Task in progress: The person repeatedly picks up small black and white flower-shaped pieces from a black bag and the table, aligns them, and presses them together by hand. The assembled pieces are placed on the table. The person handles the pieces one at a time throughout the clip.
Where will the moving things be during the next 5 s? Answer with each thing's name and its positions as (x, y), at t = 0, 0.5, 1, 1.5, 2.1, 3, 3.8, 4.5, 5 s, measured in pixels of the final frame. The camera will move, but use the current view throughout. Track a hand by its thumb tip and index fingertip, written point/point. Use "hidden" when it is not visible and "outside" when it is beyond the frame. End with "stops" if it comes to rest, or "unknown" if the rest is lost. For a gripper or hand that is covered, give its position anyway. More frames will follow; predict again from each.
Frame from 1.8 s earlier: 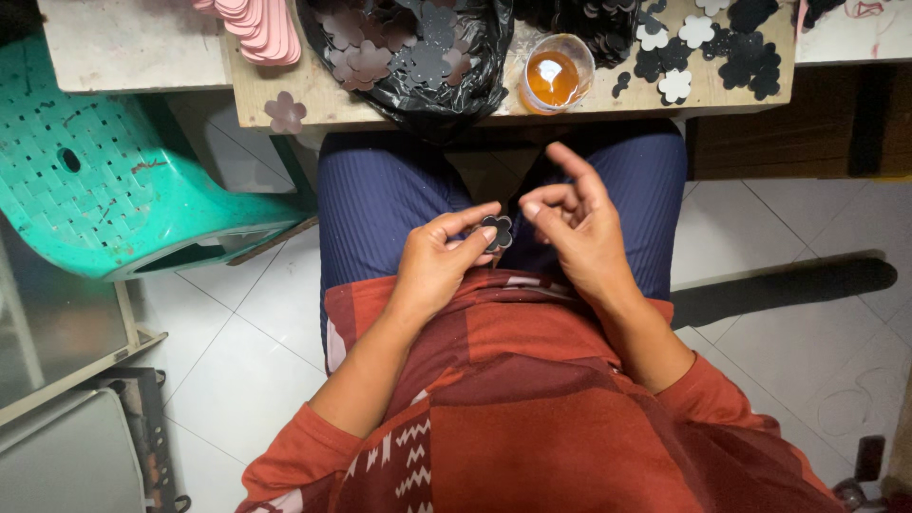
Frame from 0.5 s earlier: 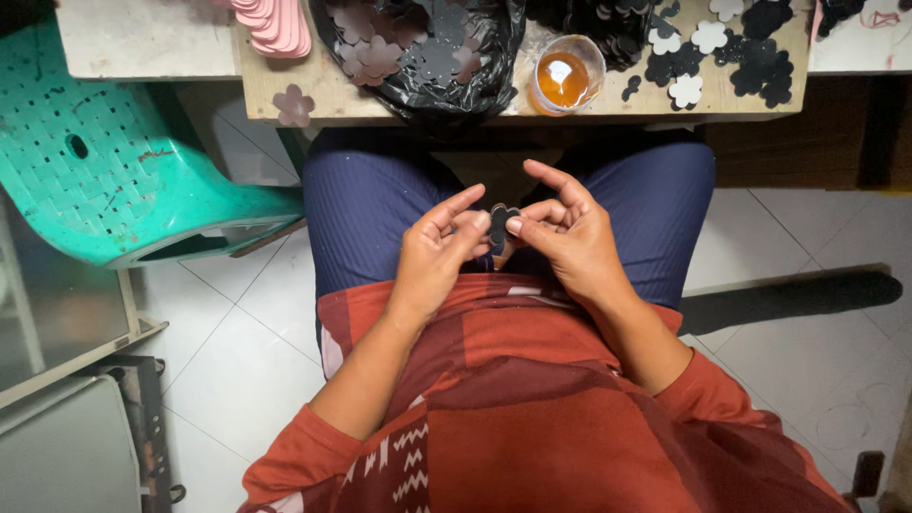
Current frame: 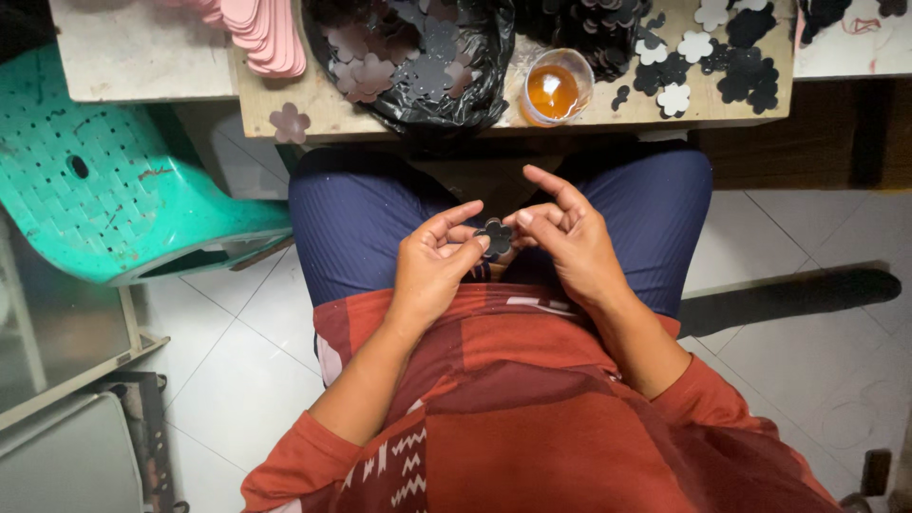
layered black and brown flower: (494, 237) (506, 230) (510, 228) (505, 232) (507, 225) (512, 217) hidden hidden hidden
black flower cutout with white back: (651, 51) (651, 51) (651, 51) (651, 51) (651, 51) (651, 51) (651, 51) (676, 46) (648, 130)
left hand: (483, 242)/(477, 206) (505, 242)/(499, 199) (502, 226)/(498, 193) (496, 227)/(495, 199) (502, 235)/(496, 193) (504, 227)/(494, 180) (479, 212)/(478, 185) (493, 201)/(493, 178) (512, 194)/(517, 168)
right hand: (523, 220)/(527, 173) (520, 222)/(533, 170) (526, 224)/(531, 172) (520, 229)/(529, 173) (521, 228)/(530, 172) (526, 223)/(530, 168) outside (687, 43)/outside (669, 140)/(678, 155)

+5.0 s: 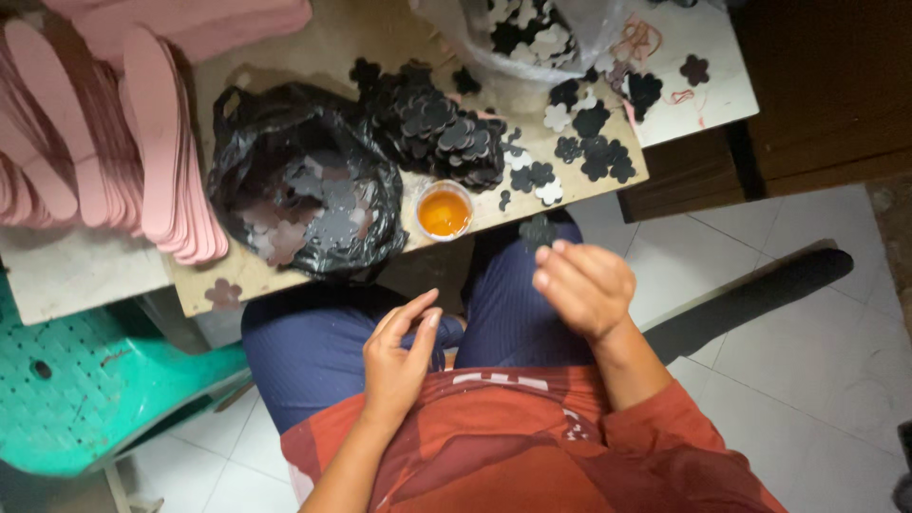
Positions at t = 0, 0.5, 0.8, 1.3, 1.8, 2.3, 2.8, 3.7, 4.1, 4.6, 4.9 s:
black flower cutout with white back: (537, 231) (468, 336) (447, 344) (451, 357) (444, 353) (434, 339) (417, 329) (408, 319) (424, 327) (426, 331) (428, 334)
left hand: (433, 319)/(431, 295) (461, 355)/(451, 309) (427, 338)/(436, 313) (446, 354)/(420, 303) (394, 337)/(389, 301) (427, 334)/(431, 321) (411, 326)/(413, 306) (395, 323)/(390, 295) (404, 334)/(399, 296) stops
right hand: (539, 256)/(544, 274) (477, 380)/(480, 383) (462, 373)/(459, 374) (452, 391)/(450, 396) (460, 369)/(462, 376) (442, 271)/(451, 234) (421, 249)/(436, 215) (442, 311)/(460, 295) (442, 348)/(423, 339) (441, 353)/(421, 341) (459, 356)/(438, 355)

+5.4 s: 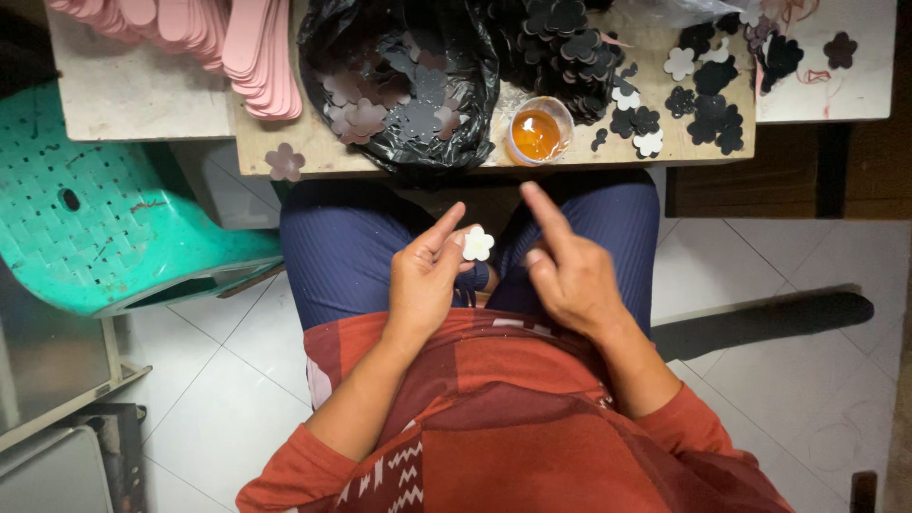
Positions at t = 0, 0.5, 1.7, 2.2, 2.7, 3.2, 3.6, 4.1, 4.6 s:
black flower cutout with white back: (477, 244) (495, 246) (489, 239) (491, 229) (512, 216) (523, 217) (519, 214) (498, 259) (492, 254)
brown flower cutout: hidden hidden hidden hidden (427, 161) (484, 247) (481, 240) (484, 259) (480, 255)
left hand: (460, 237)/(460, 205) (480, 238)/(484, 203) (346, 89)/(339, 74) (348, 63)/(335, 59) (421, 168)/(416, 131) (476, 251)/(482, 215) (469, 242)/(481, 213) (457, 234)/(489, 234) (457, 232)/(485, 227)
right hand: (539, 252)/(539, 187) (526, 248)/(556, 187) (510, 243)/(516, 205) (513, 234)/(518, 192) (524, 229)/(558, 161) (544, 236)/(586, 175) (538, 221)/(555, 169) (522, 254)/(526, 190) (515, 253)/(523, 191)

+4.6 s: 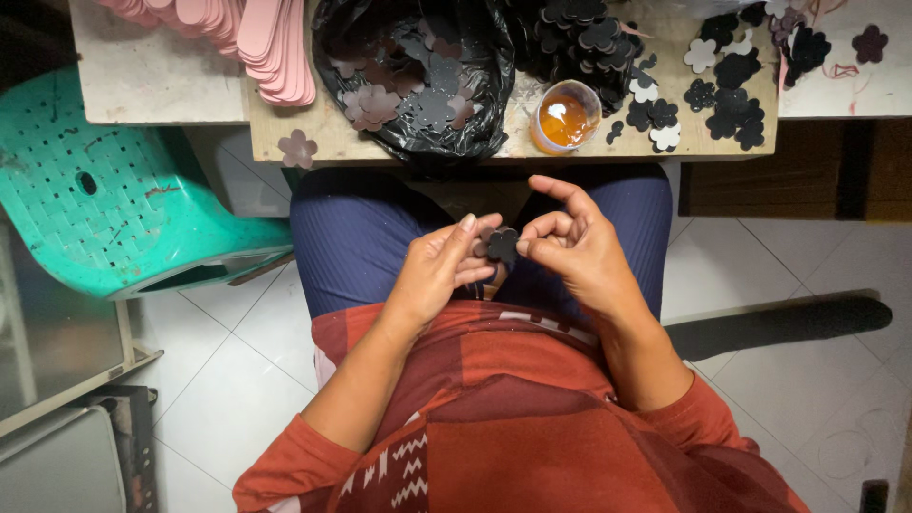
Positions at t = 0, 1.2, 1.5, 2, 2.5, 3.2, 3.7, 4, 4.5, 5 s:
black flower cutout with white back: (502, 245) (495, 236) (498, 237) (490, 232) (493, 234) (493, 236) (495, 234) (496, 235) (494, 238) (486, 233)
left hand: (467, 221)/(495, 218) (466, 218)/(496, 213) (485, 231)/(495, 211) (483, 229)/(488, 212) (485, 232)/(477, 204) (486, 236)/(481, 210) (487, 234)/(486, 214) (476, 236)/(471, 210) stops
right hand: (524, 244)/(535, 181) (517, 237)/(538, 184) (514, 236)/(535, 184) (520, 229)/(536, 180) (511, 238)/(528, 181) (507, 241)/(526, 183) (509, 238)/(526, 183) (513, 237)/(529, 185) (510, 240)/(526, 185) (505, 239)/(519, 184)

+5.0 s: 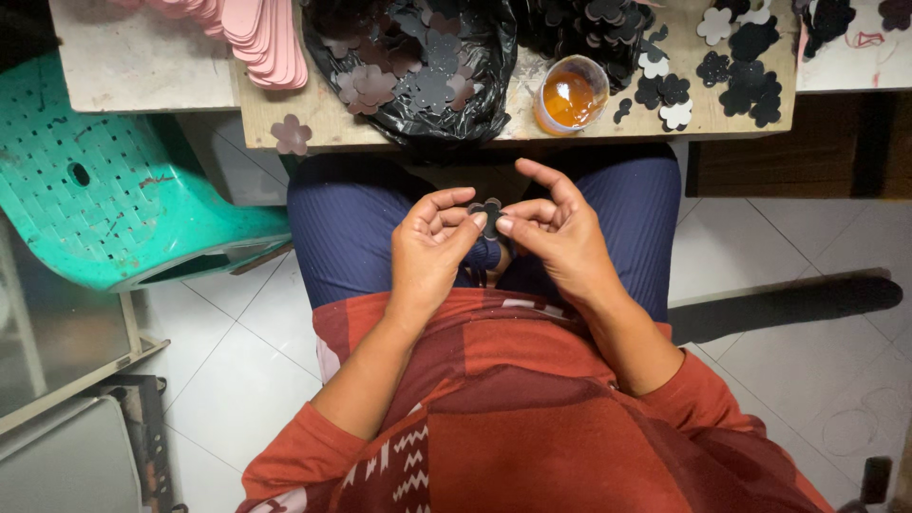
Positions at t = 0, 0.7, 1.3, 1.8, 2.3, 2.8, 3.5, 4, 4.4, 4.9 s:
black flower cutout with white back: (489, 218) (493, 221) (494, 222) (516, 176) hidden hidden hidden hidden hidden hidden
brown flower cutout: (489, 218) (493, 221) (494, 222) (516, 176) hidden hidden hidden hidden hidden hidden
black flower cutout with white back: (715, 26) (715, 26) (715, 26) (715, 26) (715, 26) (715, 26) (725, 40) (680, 147) (542, 223) (506, 225)
left hand: (478, 218)/(472, 193) (486, 223)/(476, 193) (486, 220)/(481, 196) (467, 200)/(464, 170) (461, 206)/(461, 183) (468, 198)/(474, 196) (469, 203)/(472, 196) (506, 216)/(509, 203) (523, 229)/(525, 192) (492, 224)/(482, 180)
right hand: (509, 224)/(522, 166) (509, 222)/(521, 168) (506, 226)/(519, 167) (536, 179)/(558, 115) outside (742, 52)/(844, 9) (713, 39)/outside (672, 157)/(778, 167) (547, 226)/(634, 235) (523, 247)/(583, 174)

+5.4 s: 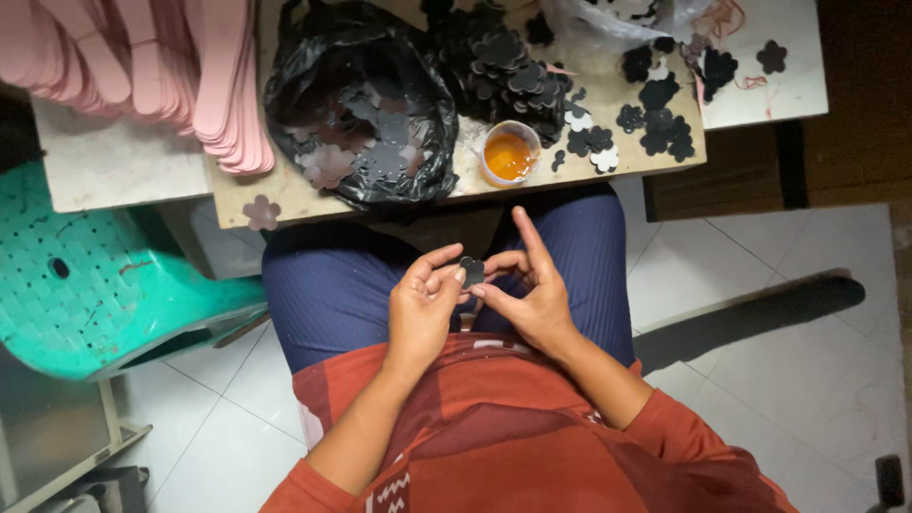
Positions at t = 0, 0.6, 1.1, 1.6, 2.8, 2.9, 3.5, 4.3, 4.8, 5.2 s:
left hand: (458, 270)/(457, 245) (471, 270)/(472, 250) (477, 272)/(484, 254) (477, 271)/(481, 253) (487, 280)/(484, 264) (486, 280)/(485, 264) (481, 274)/(485, 266) (465, 268)/(469, 260) (467, 259)/(472, 253) (466, 255)/(471, 249)
right hand: (480, 291)/(522, 210) (497, 285)/(523, 214) (500, 278)/(527, 211) (497, 283)/(525, 211) (496, 279)/(523, 212) (497, 279)/(524, 211) (496, 279)/(523, 209) (499, 274)/(520, 211) (655, 132)/(745, 74) (650, 94)/(744, 20)

